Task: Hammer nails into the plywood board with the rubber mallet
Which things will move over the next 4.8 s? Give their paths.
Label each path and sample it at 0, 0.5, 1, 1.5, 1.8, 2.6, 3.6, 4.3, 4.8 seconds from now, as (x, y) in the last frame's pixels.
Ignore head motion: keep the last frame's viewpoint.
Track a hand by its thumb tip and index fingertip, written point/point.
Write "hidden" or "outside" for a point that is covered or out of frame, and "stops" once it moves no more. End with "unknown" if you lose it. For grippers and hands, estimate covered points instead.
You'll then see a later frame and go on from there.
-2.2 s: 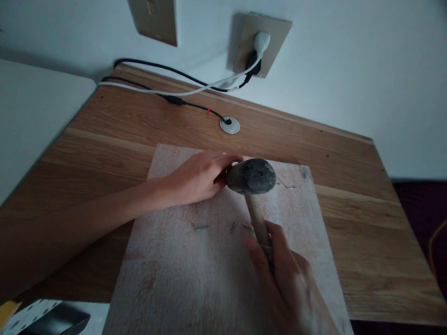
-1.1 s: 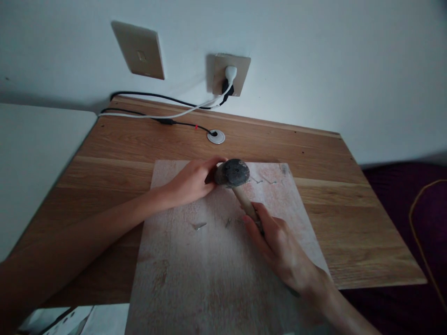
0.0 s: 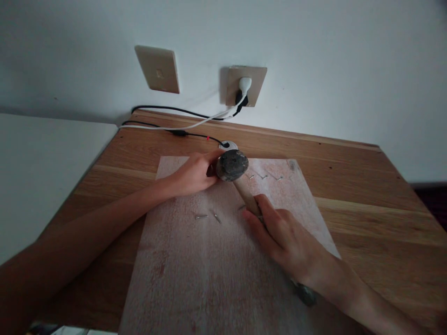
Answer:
rubber mallet with wooden handle: (243, 190) (246, 190) (246, 190) (246, 191) (250, 190) (276, 193) (267, 191) (263, 190) (247, 183)
small steel nail: (242, 207) (242, 207) (242, 207) (242, 207) (242, 207) hidden (213, 172) (214, 177) (212, 176)
left hand: (215, 175)/(229, 161) (218, 176)/(234, 161) (219, 176)/(235, 160) (217, 177)/(235, 163) (220, 177)/(233, 162) (244, 214)/(244, 212) (212, 172)/(216, 171) (211, 177)/(215, 178) (210, 179)/(220, 166)
right hand: (244, 214)/(249, 220) (247, 215)/(248, 220) (247, 214)/(245, 218) (247, 215)/(244, 219) (253, 215)/(249, 217) (274, 220)/(269, 225) (266, 221)/(260, 218) (262, 218)/(258, 221) (246, 210)/(247, 215)

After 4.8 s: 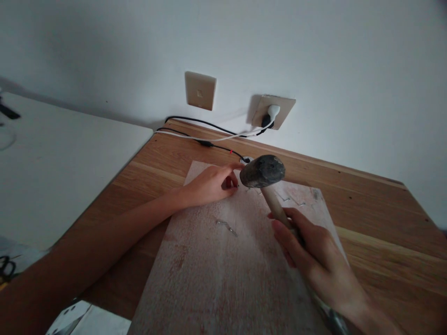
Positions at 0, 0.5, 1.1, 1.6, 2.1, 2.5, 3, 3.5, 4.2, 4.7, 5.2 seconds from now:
rubber mallet with wooden handle: (272, 198) (262, 201) (264, 202) (262, 203) (280, 198) (265, 204) (281, 197) (264, 204) (273, 198) (265, 204) (267, 203)
left hand: (231, 190)/(244, 179) (232, 190)/(247, 166) (234, 186)/(246, 168) (234, 187)/(247, 168) (235, 190)/(248, 170) (237, 189)/(248, 168) (235, 190)/(243, 178) (233, 188)/(246, 171) stops
right hand: (271, 223)/(269, 229) (266, 224)/(266, 232) (268, 224)/(268, 230) (266, 225)/(267, 235) (282, 224)/(276, 228) (268, 224)/(269, 235) (280, 222)/(278, 230) (268, 224)/(271, 238) (279, 222)/(282, 235) (271, 224)/(275, 236) (273, 224)/(278, 238)

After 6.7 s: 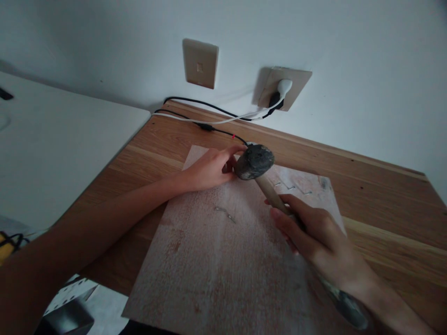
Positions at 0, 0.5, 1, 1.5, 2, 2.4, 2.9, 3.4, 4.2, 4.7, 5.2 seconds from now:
rubber mallet with wooden handle: (267, 188) (273, 188) (268, 199) (256, 214) (286, 224) stops
small steel nail: (221, 208) (221, 208) (221, 208) (221, 208) (221, 208) (220, 206) (219, 196) (222, 188) (215, 184) (225, 167) (227, 168)
left hand: (236, 173)/(250, 154) (238, 175)/(251, 152) (240, 178)/(251, 155) (241, 180)/(250, 160) (225, 192)/(231, 182) (219, 207)/(220, 206) (216, 199)/(220, 196) (217, 191)/(218, 191) (215, 185)/(218, 188) (226, 168)/(228, 168) (226, 169)/(229, 171)
right hand: (270, 209)/(273, 221) (275, 211)/(277, 223) (277, 227)/(273, 227) (268, 236)/(256, 232) (306, 258)/(291, 232) (304, 247)/(291, 228) (305, 246)/(290, 232) (305, 248)/(289, 235) (303, 250)/(292, 229) stops

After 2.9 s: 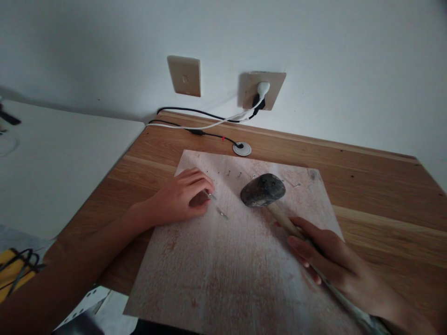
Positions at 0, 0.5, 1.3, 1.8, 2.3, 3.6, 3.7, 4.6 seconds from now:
rubber mallet with wooden handle: (279, 214) (278, 214) (278, 214) (277, 215) (278, 215) (253, 173) (251, 172) (248, 178)
small steel nail: (211, 195) (213, 188) (207, 185) (215, 168) (217, 169) stops
left hand: (208, 199)/(211, 196) (208, 191)/(209, 191) (206, 186)/(208, 188) (215, 169)/(217, 169) (215, 170)/(219, 171) (216, 174)/(223, 159) stops
right hand: (290, 235)/(282, 225) (290, 236)/(280, 228) (292, 240)/(285, 222) (292, 238)/(284, 224) (292, 240)/(286, 225) (260, 197)/(258, 196) (255, 194)/(257, 192) (250, 195)/(255, 205)

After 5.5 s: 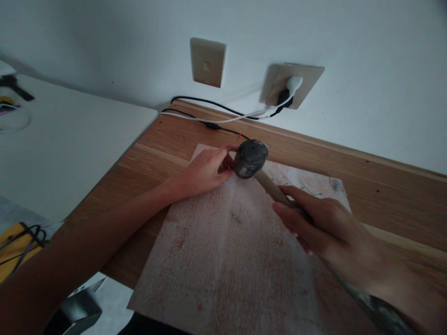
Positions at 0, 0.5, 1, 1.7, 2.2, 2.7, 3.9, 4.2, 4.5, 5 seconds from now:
rubber mallet with wooden handle: (269, 185) (282, 176) (276, 178) (268, 180) (278, 174) (271, 177) (294, 168) (285, 171) stops
small steel nail: (231, 170) (234, 169) (232, 169) (232, 170) (233, 169) (233, 168) (232, 169) (220, 168) stops
small steel nail: (235, 218) (235, 218) (235, 218) (235, 218) (235, 218) (235, 218) (235, 218) (238, 214) (242, 210) (214, 159)
left hand: (231, 170)/(239, 156) (230, 170)/(239, 155) (230, 171)/(239, 150) (231, 171)/(240, 143) (231, 171)/(240, 138) (231, 170)/(240, 140) (230, 172)/(239, 141) (240, 213)/(239, 206) (240, 209)/(236, 213) (215, 161)/(219, 162)

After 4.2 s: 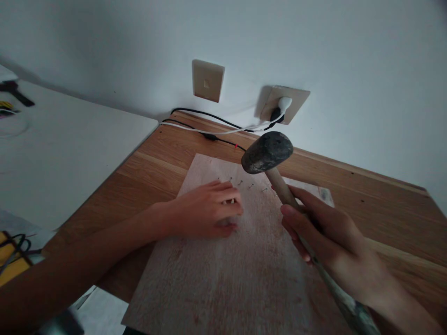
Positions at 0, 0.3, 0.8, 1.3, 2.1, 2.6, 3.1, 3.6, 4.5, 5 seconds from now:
rubber mallet with wooden handle: (279, 183) (277, 184) (276, 185) (274, 186) (268, 188) (245, 187) (253, 181) (256, 183) (256, 182) (281, 220)
small steel nail: (236, 224) (239, 220) (213, 169) (220, 173) stops
left hand: (237, 222)/(236, 216) (237, 218)/(233, 222) (214, 171)/(218, 173) (218, 175)/(224, 174) (220, 178)/(223, 178) (218, 178)/(225, 161) (218, 180)/(221, 170) (216, 179)/(223, 168) (216, 179)/(221, 171) (215, 178)/(225, 158)
right hand: (280, 207)/(277, 210) (279, 207)/(276, 211) (279, 207)/(269, 201) (276, 209)/(267, 207) (270, 212)/(262, 207) (247, 206)/(243, 208) (253, 206)/(245, 198) (251, 209)/(244, 201) (254, 209)/(245, 197) unknown

